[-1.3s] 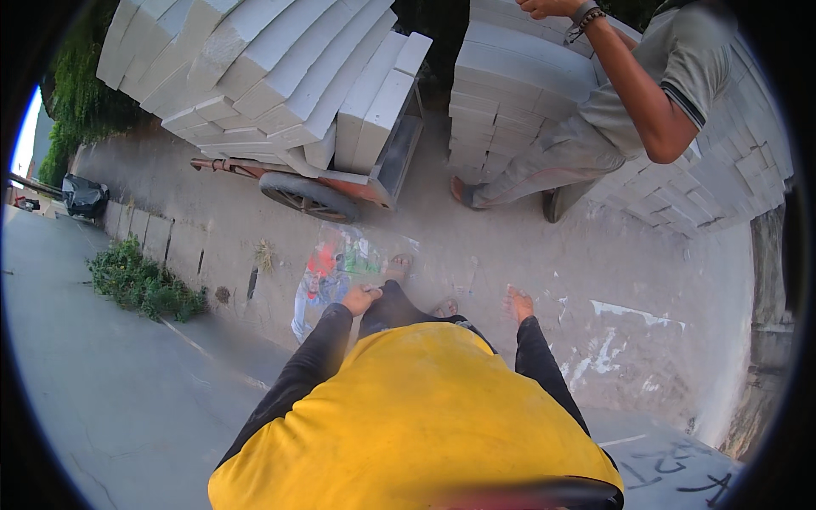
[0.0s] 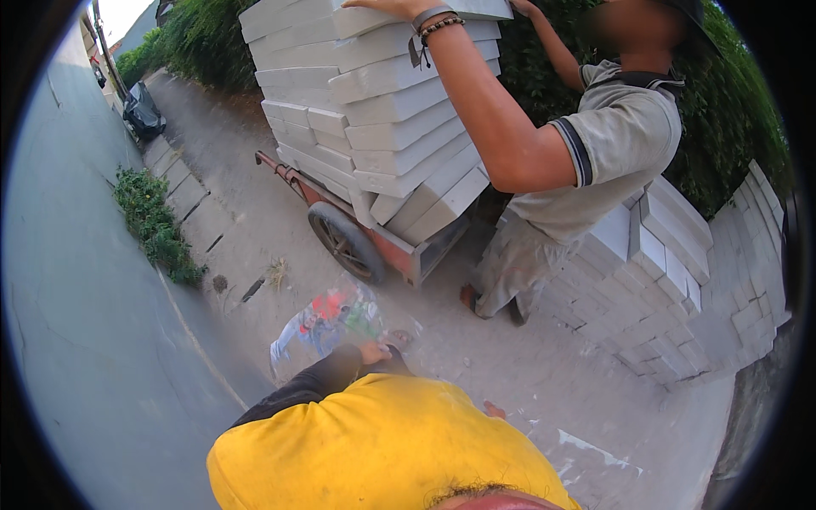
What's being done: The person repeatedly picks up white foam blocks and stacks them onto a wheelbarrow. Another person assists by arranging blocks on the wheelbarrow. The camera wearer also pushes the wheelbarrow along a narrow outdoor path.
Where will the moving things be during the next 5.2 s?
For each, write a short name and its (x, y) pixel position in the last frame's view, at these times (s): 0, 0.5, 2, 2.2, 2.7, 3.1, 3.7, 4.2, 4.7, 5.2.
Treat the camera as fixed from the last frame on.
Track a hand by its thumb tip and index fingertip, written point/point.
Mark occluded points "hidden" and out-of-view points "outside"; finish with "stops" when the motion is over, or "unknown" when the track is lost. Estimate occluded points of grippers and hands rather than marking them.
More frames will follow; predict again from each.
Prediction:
left hand: (391, 357)/(389, 353) (389, 356)/(388, 354) (387, 364)/(384, 359) (388, 362)/(384, 356) (389, 360)/(384, 357) (396, 349)/(393, 330) (402, 32)/outside outside outside outside
right hand: (483, 399)/(486, 406) (485, 401)/(486, 407) (468, 420)/(466, 425) (469, 417)/(471, 426) (477, 409)/(475, 415) (474, 408)/(472, 415) (487, 399)/(484, 406) (516, 294)/(513, 303) (493, 201)/(489, 217) (517, 239)/(512, 258)

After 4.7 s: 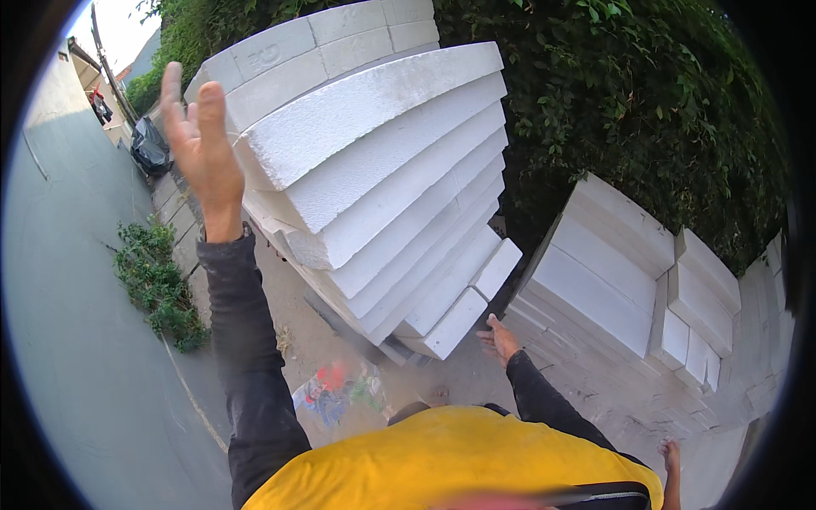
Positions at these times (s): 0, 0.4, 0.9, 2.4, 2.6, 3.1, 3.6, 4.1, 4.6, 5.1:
left hand: (201, 88)/(179, 65) (155, 151)/(117, 114) (240, 110)/(244, 79) (366, 288)/(308, 227) (355, 322)/(297, 266) (310, 458)/(295, 455) (320, 446)/(319, 442) (323, 448)/(323, 445) (322, 452)/(323, 449) (326, 456)/(324, 451)
right hand: (492, 317)/(489, 324) (519, 348)/(515, 360) (527, 384)/(533, 394) (515, 470)/(520, 474) (519, 483)/(518, 488) (502, 461)/(511, 464) (445, 439)/(466, 438) (466, 479)/(480, 485) (446, 467)/(463, 471) (451, 475)/(467, 479)

